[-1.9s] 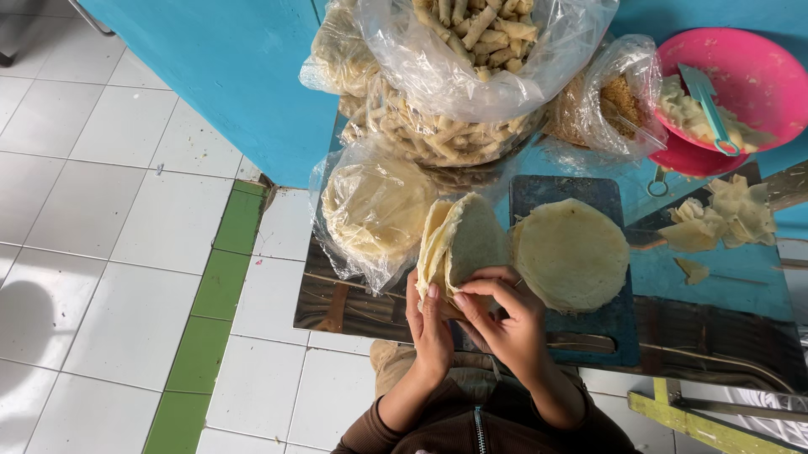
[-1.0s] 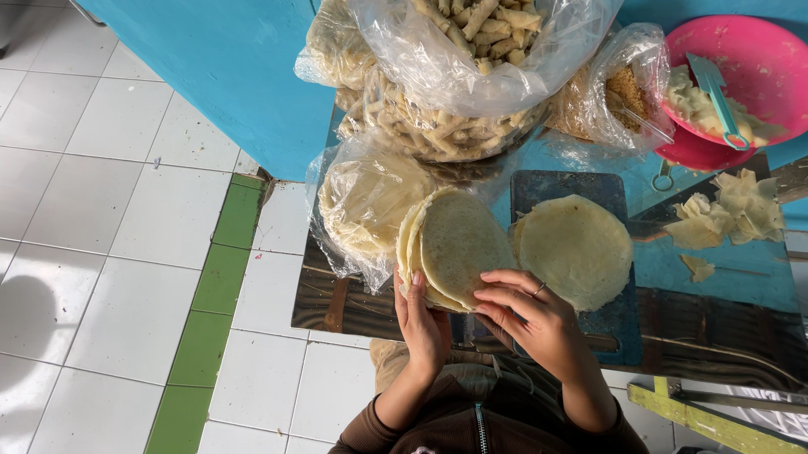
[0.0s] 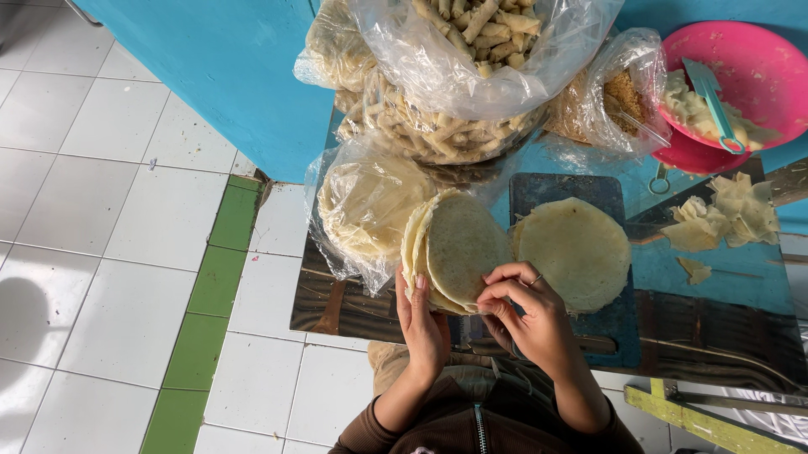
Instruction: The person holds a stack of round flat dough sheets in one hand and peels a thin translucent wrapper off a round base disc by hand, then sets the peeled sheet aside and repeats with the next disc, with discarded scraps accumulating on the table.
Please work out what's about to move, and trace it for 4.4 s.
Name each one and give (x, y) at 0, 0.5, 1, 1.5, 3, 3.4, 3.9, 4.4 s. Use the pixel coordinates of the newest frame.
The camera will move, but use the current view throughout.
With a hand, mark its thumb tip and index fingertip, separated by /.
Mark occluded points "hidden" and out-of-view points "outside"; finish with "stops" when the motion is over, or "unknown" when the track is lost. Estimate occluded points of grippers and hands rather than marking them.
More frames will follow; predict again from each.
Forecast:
stack of round dough sheets: (452, 251) (454, 248) (455, 247) (457, 247) (443, 270) (462, 274) stops
thin round dough wrapper: (467, 247) (469, 244) (472, 243) (474, 243) (478, 272) (495, 277) (500, 269) (539, 243)
left hand: (418, 280)/(416, 251) (458, 305)/(421, 245) (473, 305)/(423, 244) (474, 304)/(424, 247) (433, 319)/(404, 275) (442, 318)/(419, 273) (444, 311)/(417, 264) (424, 293)/(416, 278)
right hand: (480, 302)/(483, 298) (486, 293)/(488, 285) (483, 300)/(486, 296) (487, 302)/(487, 298) (500, 284)/(495, 260) (515, 274)/(515, 266) (507, 265)/(512, 262) (599, 211)/(598, 208)

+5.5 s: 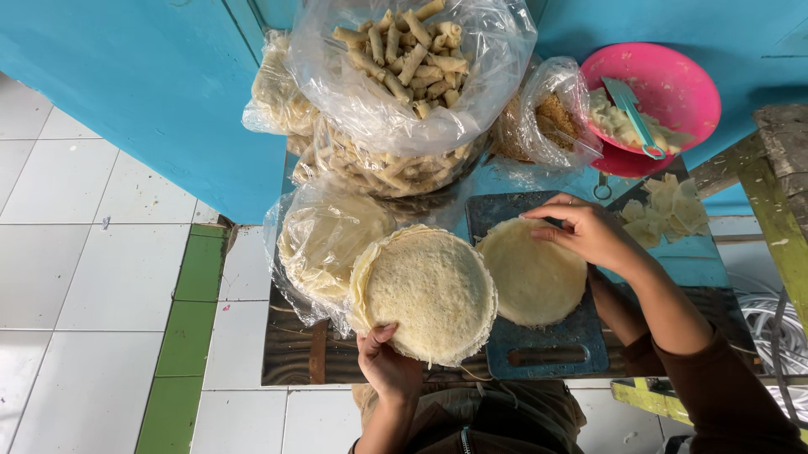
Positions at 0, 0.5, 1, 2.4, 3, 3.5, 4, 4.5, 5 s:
stack of round dough sheets: (424, 295) (424, 284) (424, 280) (421, 268) (417, 269) (416, 269) (445, 288) (452, 294) (451, 307)
thin round dough wrapper: (532, 271) (534, 254) stops
thin round dough wrapper: (429, 295) (429, 287) (428, 282) (423, 269) (428, 279) (425, 277) (469, 252) (474, 242) (570, 194)
left hand: (390, 330)/(379, 308) (398, 319)/(385, 296) (401, 311)/(388, 290) (447, 318)/(381, 271) (437, 327)/(369, 272) (436, 308)/(391, 271) (419, 319)/(413, 301) (421, 327)/(415, 307) (412, 337)/(408, 306)
right hand: (534, 236)/(525, 216) (487, 327)/(478, 317) (482, 329)/(475, 318) (465, 315)/(466, 307) (454, 289)/(458, 280) (448, 301)/(439, 282) (492, 223)/(492, 221) (509, 202)/(508, 206) (593, 154)/(589, 156)

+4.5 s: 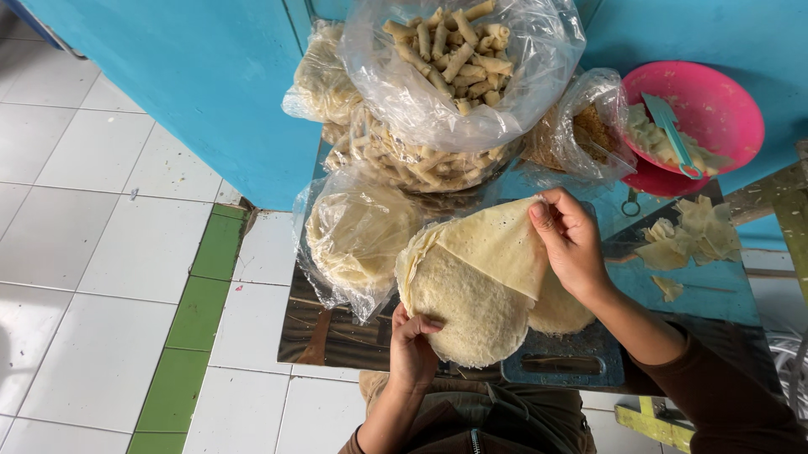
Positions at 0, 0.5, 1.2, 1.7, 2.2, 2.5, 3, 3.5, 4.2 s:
stack of round dough sheets: (465, 296) (463, 309) (433, 295) (423, 289) (431, 274) (441, 265) (444, 267) (438, 276) (453, 296)
thin round dough wrapper: (496, 245) (599, 206) (557, 286) (547, 284) (572, 271) stops
thin round dough wrapper: (467, 306) (467, 312) (444, 295) (435, 290) (448, 276) (471, 265) (473, 278) (468, 266) (554, 219)
left hand: (431, 326)/(426, 305) (421, 334)/(419, 303) (404, 333)/(394, 305) (393, 328)/(385, 298) (411, 306)/(409, 282) (429, 309)/(431, 279) (435, 299)/(426, 269) (440, 293)/(431, 271) (406, 294)/(429, 272)
right hand: (534, 210)/(532, 214) (625, 169)/(621, 171) (533, 262)/(524, 255) (521, 244)/(516, 236) (476, 284)/(475, 272) (463, 325)/(468, 297) (479, 271)/(471, 269) (474, 249)/(469, 252) (610, 165)/(609, 160)

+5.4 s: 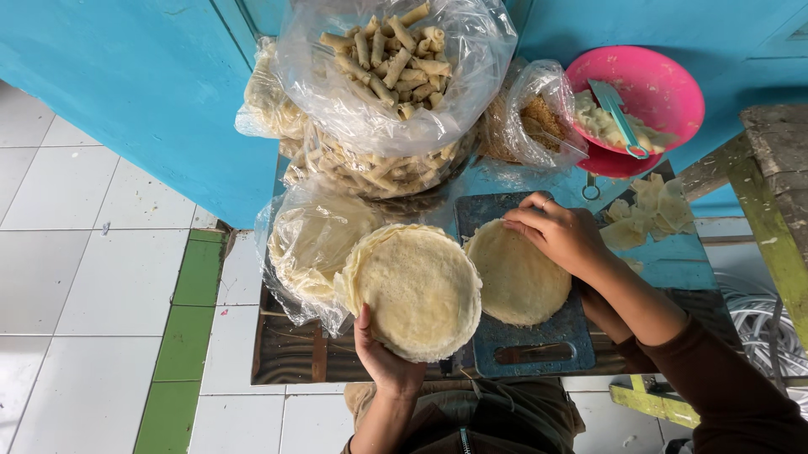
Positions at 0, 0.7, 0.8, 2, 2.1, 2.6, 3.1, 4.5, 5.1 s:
stack of round dough sheets: (413, 291) (412, 278) (413, 276) (405, 282) (405, 282) (419, 285) (420, 286) (460, 317) (418, 297)
thin round dough wrapper: (418, 293) (416, 278) (417, 277) (415, 273) (414, 274) (418, 287) (421, 288) (433, 276) (547, 216)
left hand: (362, 310)/(386, 282) (377, 318)/(409, 283) (376, 314)/(409, 280) (403, 336)/(418, 294) (403, 336)/(418, 294) (370, 323)/(403, 284) (368, 327)/(406, 290) (452, 353)/(440, 311) (404, 339)/(414, 313)
right hand: (511, 227)/(509, 217) (432, 336)/(429, 323) (431, 339)/(430, 325) (439, 324)/(434, 318) (440, 324)/(436, 317) (473, 327)/(461, 316) (467, 324)/(464, 315) (442, 256)/(442, 249) (554, 222)/(556, 208)

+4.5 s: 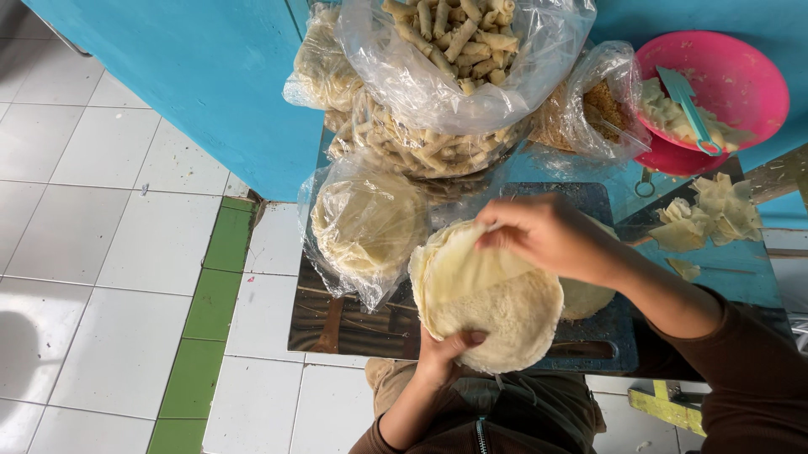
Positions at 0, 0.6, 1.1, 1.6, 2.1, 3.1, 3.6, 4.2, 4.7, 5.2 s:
stack of round dough sheets: (487, 305) (444, 282) (434, 288) (455, 280) (454, 274) (472, 286) (460, 282) (467, 280) stops
thin round dough wrapper: (473, 261) (604, 204) (565, 264) (576, 240) stops
thin round dough wrapper: hidden (449, 284) (438, 289) (461, 282) (461, 274) (488, 279) (479, 273) (482, 265) (492, 262) (488, 262)
left hand: (476, 340)/(466, 297) (428, 322)/(439, 297) (412, 323)/(423, 293) (427, 328)/(429, 291) (425, 309)/(449, 284) (461, 333)/(451, 307) (469, 339)/(462, 310) (472, 334)/(457, 296) stops
right hand: (480, 242)/(480, 235) (604, 216)/(608, 203) (560, 236)/(558, 225) (527, 258)/(530, 246) (497, 333)/(488, 319) (499, 263)/(499, 259) (476, 316)/(479, 250) (465, 296)/(470, 262) (483, 249)/(488, 236) (485, 261)/(484, 247)

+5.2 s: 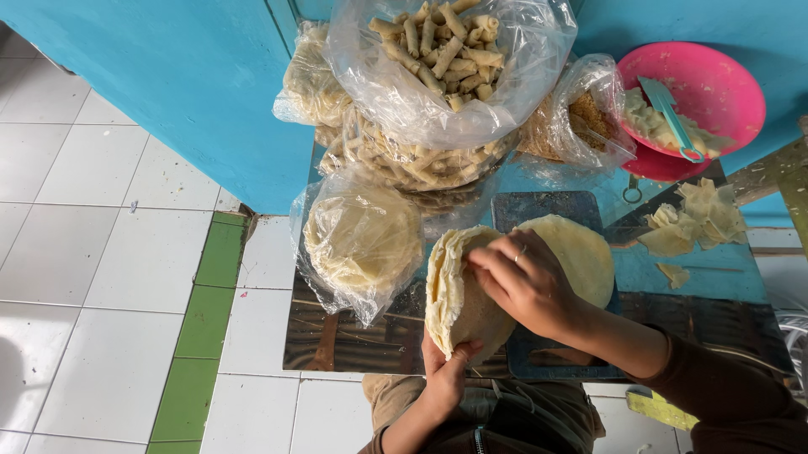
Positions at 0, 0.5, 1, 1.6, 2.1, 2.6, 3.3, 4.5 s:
stack of round dough sheets: (463, 295) (464, 301) (448, 299) (428, 307) (427, 303) (418, 300) (416, 301) (443, 283)
thin round dough wrapper: (482, 271) (504, 284) (506, 281) (497, 302) (502, 308) (607, 260) (545, 277) (558, 257)
left hand: (471, 348)/(452, 304) (471, 359)/(448, 305) (430, 337)/(425, 319) (427, 353)/(419, 340) (412, 345)/(415, 328) (408, 347)/(408, 313) (402, 347)/(399, 319) (413, 329)/(428, 293)
right hand: (479, 270)/(478, 257) (484, 288)/(494, 258) (524, 273)/(533, 266) (525, 296)/(522, 257) (529, 293)/(532, 283) (614, 246)/(617, 232) (556, 241)/(557, 232) (497, 328)/(491, 326)

